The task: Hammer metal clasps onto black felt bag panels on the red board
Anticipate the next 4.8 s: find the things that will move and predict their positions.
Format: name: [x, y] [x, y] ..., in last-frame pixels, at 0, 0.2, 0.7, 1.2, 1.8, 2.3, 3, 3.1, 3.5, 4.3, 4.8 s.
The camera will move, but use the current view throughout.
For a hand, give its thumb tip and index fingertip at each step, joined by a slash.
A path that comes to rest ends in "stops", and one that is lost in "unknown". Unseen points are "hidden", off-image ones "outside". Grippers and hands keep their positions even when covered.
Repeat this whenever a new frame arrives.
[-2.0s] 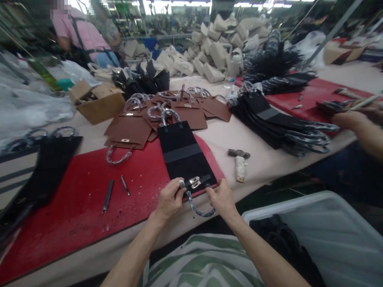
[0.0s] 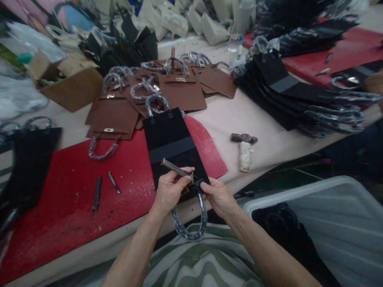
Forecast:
hammer with white-wrapped handle: [244, 149] [244, 149] [244, 149] [244, 149] [244, 149] [244, 149] [246, 147] [248, 147] [261, 138] hidden [235, 148]
wide silver two-prong punch: [177, 169] [177, 169] [178, 167] [175, 166] [178, 166] [188, 173] [191, 171] [194, 169] [195, 170] stops
left hand: [191, 176]/[191, 170] [190, 175]/[191, 170] [190, 172]/[191, 169] [190, 171]/[189, 167] [189, 173]/[191, 169] [194, 178]/[196, 174] [197, 180]/[199, 174] [197, 179]/[200, 175] stops
right hand: [200, 184]/[199, 186] [199, 184]/[198, 186] [199, 187]/[200, 190] [200, 186]/[203, 191] [196, 185]/[199, 191] [199, 189]/[203, 197] [240, 159]/[245, 154] [240, 156]/[244, 154] [252, 178]/[249, 165] [294, 188]/[295, 126] [241, 157]/[239, 160]

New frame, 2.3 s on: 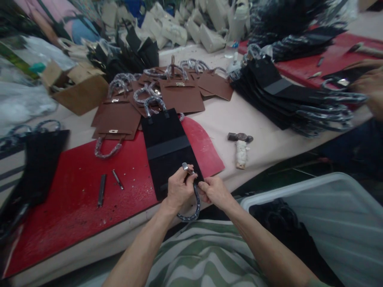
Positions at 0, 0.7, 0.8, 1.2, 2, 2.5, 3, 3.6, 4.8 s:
hammer with white-wrapped handle: [241, 147] [242, 145] [244, 145] [248, 132] [357, 60] [231, 146] stops
wide silver two-prong punch: [187, 169] [190, 167] [193, 165] [194, 166] [196, 166] [196, 167] [182, 162] [126, 171] [130, 174]
left hand: [193, 174]/[195, 170] [195, 175]/[198, 169] [196, 174]/[198, 170] [196, 174]/[199, 171] [196, 175]/[199, 173] [197, 174]/[199, 173] [191, 168]/[193, 166] [132, 176]/[129, 183] [163, 194]/[170, 192]
right hand: [198, 184]/[202, 191] [236, 156]/[241, 152] [236, 153]/[240, 151] [241, 165]/[239, 156] [259, 158]/[258, 113] [236, 153]/[235, 156] [194, 186]/[196, 167] [200, 186]/[201, 176] [198, 178]/[194, 180]

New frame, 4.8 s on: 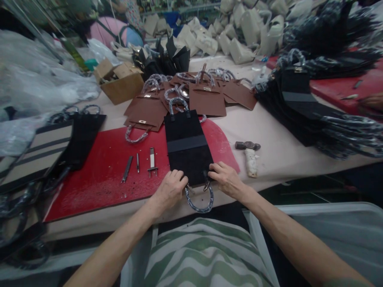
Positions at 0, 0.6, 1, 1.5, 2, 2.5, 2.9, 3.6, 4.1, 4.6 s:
dark flat metal punch: [127, 169] [127, 169] [127, 169] [127, 169] [130, 163] [146, 159] [182, 162] [184, 167] stops
left hand: [179, 183]/[185, 183] [178, 190]/[187, 182] [181, 186]/[188, 177] [135, 164]/[137, 164] [131, 169]/[126, 171] [152, 161]/[148, 160] [187, 165]/[182, 163] [189, 172]/[190, 168] stops
right hand: [213, 176]/[209, 177] [211, 184]/[204, 174] [206, 179]/[203, 165] [205, 176]/[202, 163] [205, 177]/[202, 163] stops

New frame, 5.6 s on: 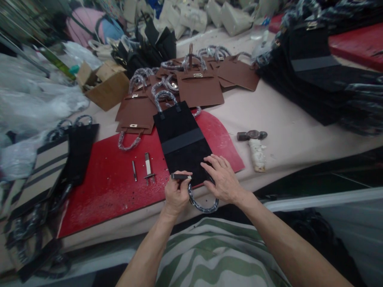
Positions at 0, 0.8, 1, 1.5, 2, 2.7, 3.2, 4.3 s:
dark flat metal punch: [181, 176] [179, 177] [179, 177] [182, 176] [185, 174] [170, 169] [170, 168] [176, 174]
left hand: [187, 178]/[188, 174] [186, 177]/[186, 174] [185, 178]/[186, 174] [187, 176]/[189, 173] [188, 176]/[190, 173] [175, 168]/[170, 166] [175, 168]/[171, 165] [184, 175]/[183, 173]

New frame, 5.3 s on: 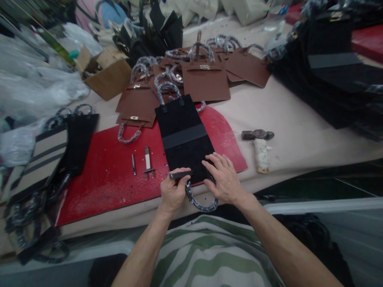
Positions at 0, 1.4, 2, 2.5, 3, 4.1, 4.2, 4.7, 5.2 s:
hammer with white-wrapped handle: [260, 146] [260, 145] [259, 132] hidden [219, 149] [265, 150] stops
dark flat metal punch: [180, 175] [186, 169] [189, 169] [191, 167] [193, 166] [185, 176] [187, 180] [186, 171] [188, 171]
left hand: [187, 175]/[186, 171] [192, 172]/[194, 170] [192, 172]/[195, 171] [193, 172]/[195, 171] [193, 172]/[195, 172] [192, 177]/[193, 173] [191, 177]/[192, 173] [193, 171]/[193, 168] [194, 172]/[196, 169]
right hand: [206, 180]/[202, 162] [254, 159]/[262, 146] [254, 138]/[257, 145] [240, 171]/[244, 148] [216, 184]/[221, 180] [207, 175]/[208, 155] stops

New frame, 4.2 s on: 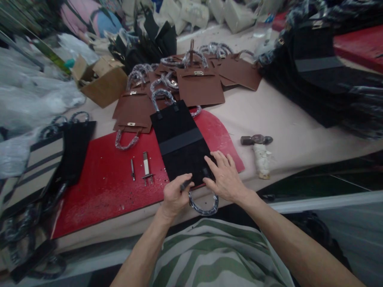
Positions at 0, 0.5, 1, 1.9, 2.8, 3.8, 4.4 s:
hammer with white-wrapped handle: [260, 151] [260, 151] [260, 151] [262, 149] [205, 157] [260, 153] [260, 153]
dark flat metal punch: [186, 184] [184, 175] [187, 175] [193, 167] [196, 168] [194, 172] [121, 167]
left hand: [190, 181]/[191, 177] [191, 175]/[191, 172] [193, 176]/[194, 172] [195, 173]/[197, 171] [196, 173]/[199, 171] [197, 175]/[199, 174] [131, 171]/[131, 173]
right hand: [206, 177]/[206, 157] [205, 177]/[205, 157] [204, 178]/[206, 157] [254, 158]/[258, 155] [227, 178]/[218, 134] [233, 163]/[236, 147] [205, 183]/[205, 160]

